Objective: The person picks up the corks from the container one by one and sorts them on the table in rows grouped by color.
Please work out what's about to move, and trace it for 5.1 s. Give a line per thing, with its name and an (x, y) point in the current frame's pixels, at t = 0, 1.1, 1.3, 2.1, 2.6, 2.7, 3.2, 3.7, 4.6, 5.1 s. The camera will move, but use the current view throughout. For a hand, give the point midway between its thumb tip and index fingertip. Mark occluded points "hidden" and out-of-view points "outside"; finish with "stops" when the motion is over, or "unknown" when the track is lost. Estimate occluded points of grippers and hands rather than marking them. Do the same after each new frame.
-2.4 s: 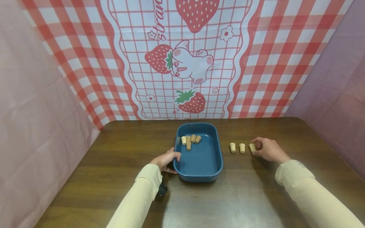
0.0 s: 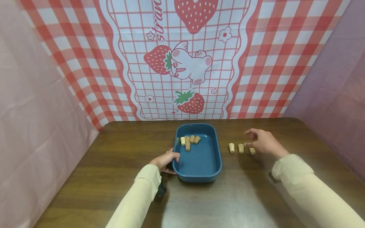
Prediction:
right hand: (247, 140) (220, 132) (215, 132) (200, 130) (191, 132) (190, 133) (187, 135) (186, 137) (185, 140) (185, 141)

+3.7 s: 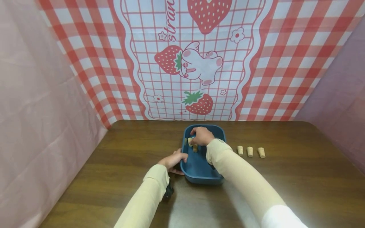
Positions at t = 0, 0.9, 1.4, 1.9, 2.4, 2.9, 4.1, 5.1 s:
light beige cork: (190, 142) (190, 141) (190, 142) (191, 140) (194, 137) (198, 132) (224, 132) (251, 137)
right hand: (194, 138) (192, 141) (192, 141) (194, 140) (196, 138) (200, 133) (226, 133) (252, 138)

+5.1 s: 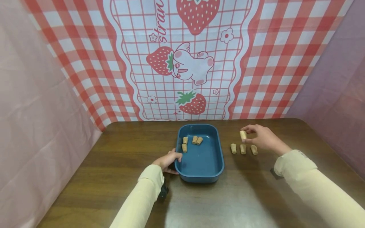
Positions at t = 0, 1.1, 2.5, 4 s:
light beige cork: (243, 135) (265, 145) (266, 149) hidden
right hand: (244, 136) (267, 146) (268, 150) (235, 136)

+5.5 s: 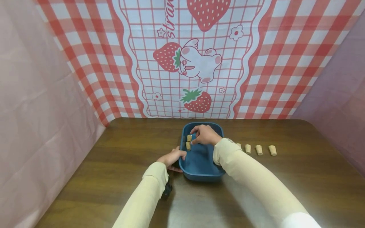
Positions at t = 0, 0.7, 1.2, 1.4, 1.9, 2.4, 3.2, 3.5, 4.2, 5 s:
brown cork: (188, 146) (189, 146) (190, 146) (193, 142) (207, 133) (223, 135) (241, 152) (241, 157) (242, 160) (242, 160)
right hand: (194, 138) (190, 145) (192, 145) (195, 141) (209, 135) (225, 137) (243, 154) (243, 159) stops

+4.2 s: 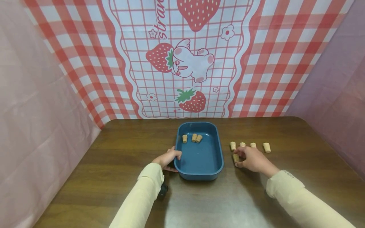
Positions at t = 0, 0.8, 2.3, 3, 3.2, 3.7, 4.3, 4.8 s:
right hand: (237, 160) (238, 159) (223, 136) (201, 131) (200, 131) (201, 135) (202, 140) (202, 138)

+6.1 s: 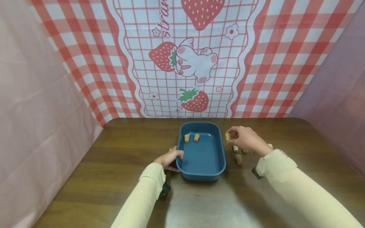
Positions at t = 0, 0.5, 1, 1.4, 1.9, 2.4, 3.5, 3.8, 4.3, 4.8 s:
brown cork: (228, 136) (246, 148) (249, 156) (249, 158) stops
right hand: (230, 138) (248, 150) (252, 158) (252, 159) (251, 160) (251, 160) (254, 161) stops

